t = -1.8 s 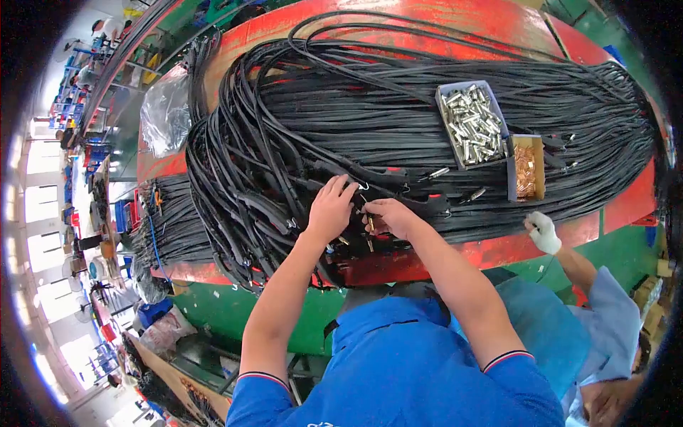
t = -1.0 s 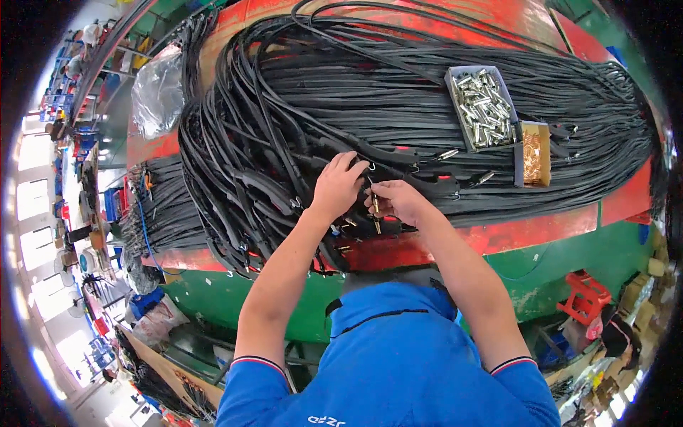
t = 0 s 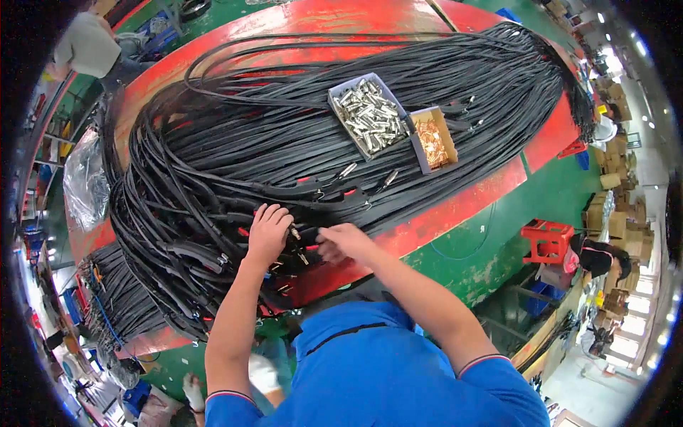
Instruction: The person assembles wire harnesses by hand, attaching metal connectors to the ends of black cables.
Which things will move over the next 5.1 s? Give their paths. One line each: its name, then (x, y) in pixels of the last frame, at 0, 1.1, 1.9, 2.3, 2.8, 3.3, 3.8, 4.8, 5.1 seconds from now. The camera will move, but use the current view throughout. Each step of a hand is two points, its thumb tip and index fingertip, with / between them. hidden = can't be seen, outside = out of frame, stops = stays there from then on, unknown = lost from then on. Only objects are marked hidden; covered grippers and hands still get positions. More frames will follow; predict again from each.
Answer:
black cable with torch handle and brass end: (267, 219) (262, 231) (262, 231) (262, 231) (262, 231) (257, 236) (272, 230) (282, 223) (283, 223)
small copper contact tip: hidden hidden hidden hidden hidden (436, 146) (354, 234) (319, 244) (319, 245)
left hand: (289, 228)/(293, 217) (289, 229)/(295, 216) (287, 232)/(291, 222) (288, 232)/(291, 224) (289, 238)/(295, 224) (281, 243)/(277, 226) (300, 241)/(306, 230) (312, 240)/(314, 232) (311, 241)/(315, 232)
right hand: (323, 228)/(321, 241) (430, 152)/(433, 147) (426, 158)/(427, 154) (424, 155)/(429, 153) (427, 154)/(431, 150) (442, 148)/(441, 145) (362, 228)/(357, 222) (320, 244)/(324, 239) (318, 243)/(325, 239)

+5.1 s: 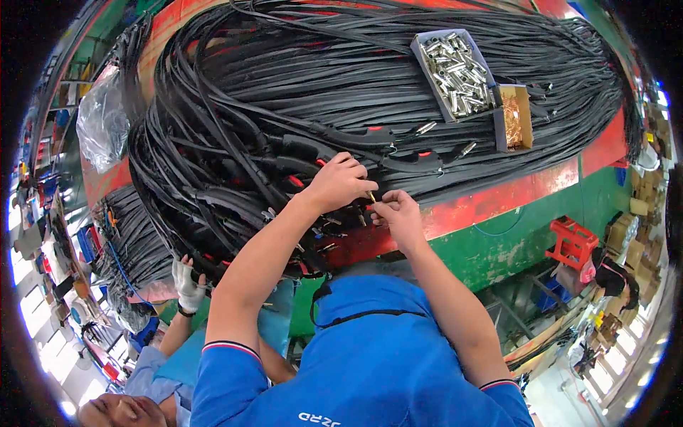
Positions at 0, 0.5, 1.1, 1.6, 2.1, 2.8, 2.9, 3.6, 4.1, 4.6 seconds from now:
left hand: (369, 198)/(376, 189) (370, 197)/(376, 191) (368, 194)/(376, 191) (370, 198)/(375, 191) (368, 197)/(374, 191) (368, 197)/(374, 191) (368, 197)/(374, 190) (367, 204)/(374, 201) (370, 206)/(373, 204) (369, 203)/(375, 197)
right hand: (377, 203)/(384, 198) (378, 203)/(381, 198) (374, 203)/(378, 197) (381, 209)/(382, 205) (380, 204)/(385, 202) (380, 202)/(386, 200) (381, 201)/(386, 199) (381, 202)/(383, 201) (386, 204)/(382, 201) (375, 211)/(377, 212)

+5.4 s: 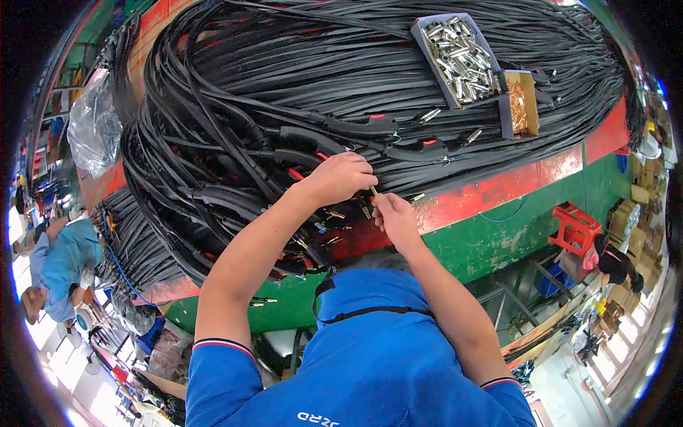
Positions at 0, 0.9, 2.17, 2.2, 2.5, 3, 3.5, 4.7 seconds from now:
black cable with torch handle and brass end: (335, 167) (335, 166) (334, 165) (333, 164) (326, 157) (311, 128) (319, 124) (322, 127)
small copper contact tip: (376, 194) (376, 195) (375, 195) (376, 196) (373, 193) (390, 155) (389, 145) (391, 156)
left hand: (367, 189)/(374, 182) (368, 188)/(373, 183) (366, 191)/(373, 183) (366, 192)/(374, 183) (353, 180)/(361, 161) (353, 142)/(347, 131) (361, 134)/(361, 125) (367, 146)/(369, 137)
right hand: (381, 196)/(373, 207) (378, 195)/(376, 205) (373, 197)/(369, 205) (373, 197)/(368, 205) (374, 198)/(367, 197) (390, 160)/(386, 147) (392, 150)/(391, 149) (392, 160)/(399, 155)

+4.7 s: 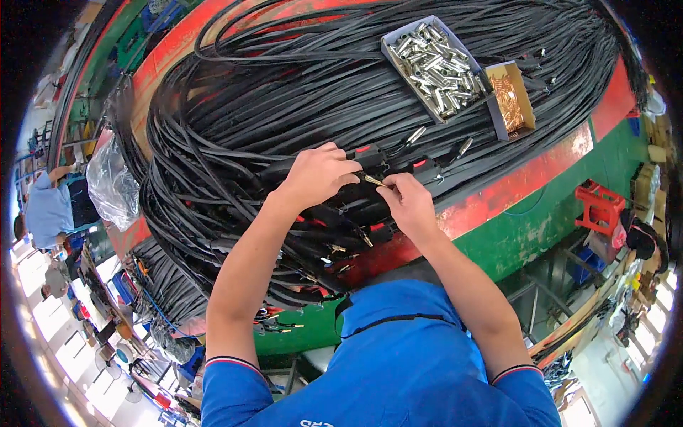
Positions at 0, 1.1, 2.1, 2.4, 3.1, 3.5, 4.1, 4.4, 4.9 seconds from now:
black cable with torch handle and brass end: (312, 171) (312, 172) (311, 171) (309, 174) (304, 184) (303, 175) (304, 174) (303, 173) (306, 178)
silver metal nozzle: hidden hidden hidden hidden hidden hidden (427, 85) (422, 173) (400, 186)
right hand: (384, 189)/(390, 183) (384, 189)/(388, 184) (383, 185)/(385, 180) (381, 185)/(382, 187) (383, 180)/(387, 197) (429, 85)/(416, 63) (438, 88)/(433, 84) (435, 169)/(426, 171) (412, 182)/(403, 181)

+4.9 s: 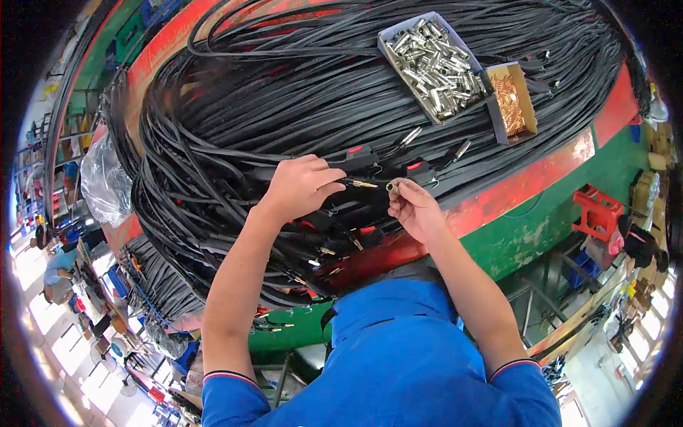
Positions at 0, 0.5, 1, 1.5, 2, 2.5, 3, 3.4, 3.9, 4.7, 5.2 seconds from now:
black cable with torch handle and brass end: (295, 179) (294, 178) (297, 179) (295, 179) (297, 183) (298, 180) (297, 180) (296, 181) (297, 179) (299, 164) (300, 155)
silver metal nozzle: (393, 188) (378, 189) (366, 188) (361, 184) (359, 189) (364, 187) (357, 186) (356, 186) (363, 186) (369, 167) (368, 164)
left hand: (343, 189)/(342, 176) (342, 189)/(342, 176) (343, 192)/(344, 181) (343, 190)/(343, 179) (341, 194)/(342, 184) (343, 192)/(343, 182) (340, 193)/(339, 181) (339, 193)/(339, 181) (339, 190)/(342, 177) (344, 169)/(343, 159) (307, 166)/(296, 140)
right hand: (405, 184)/(396, 183) (387, 186)/(380, 183) (365, 196)/(364, 180) (361, 193)/(361, 182) (356, 192)/(357, 201) (365, 198)/(369, 187) (358, 191)/(361, 196) (357, 179)/(359, 202) (361, 196)/(364, 184) (446, 158)/(428, 175) (422, 225)/(420, 226)

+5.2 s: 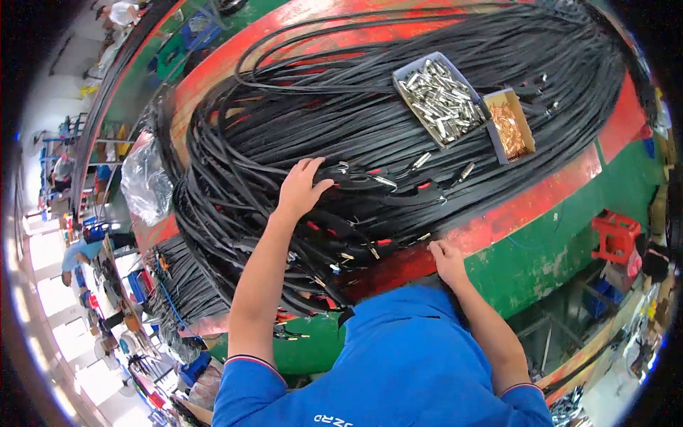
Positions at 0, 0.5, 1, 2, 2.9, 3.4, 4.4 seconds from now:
black cable with torch handle and blue end: hidden (312, 256) (326, 260) (378, 247) (386, 243) (394, 244) (416, 215)
left hand: (336, 185)/(328, 163) (340, 253)/(333, 236) (344, 273)/(314, 269) (372, 228)/(368, 229) (371, 222)/(365, 222) (378, 224)/(374, 225) (428, 236)/(438, 204)
right hand: (435, 244)/(434, 246) (367, 232)/(368, 225) (381, 232)/(381, 226) (404, 254)/(395, 246) (411, 262)/(408, 238) (418, 268)/(413, 241) (442, 232)/(439, 208)

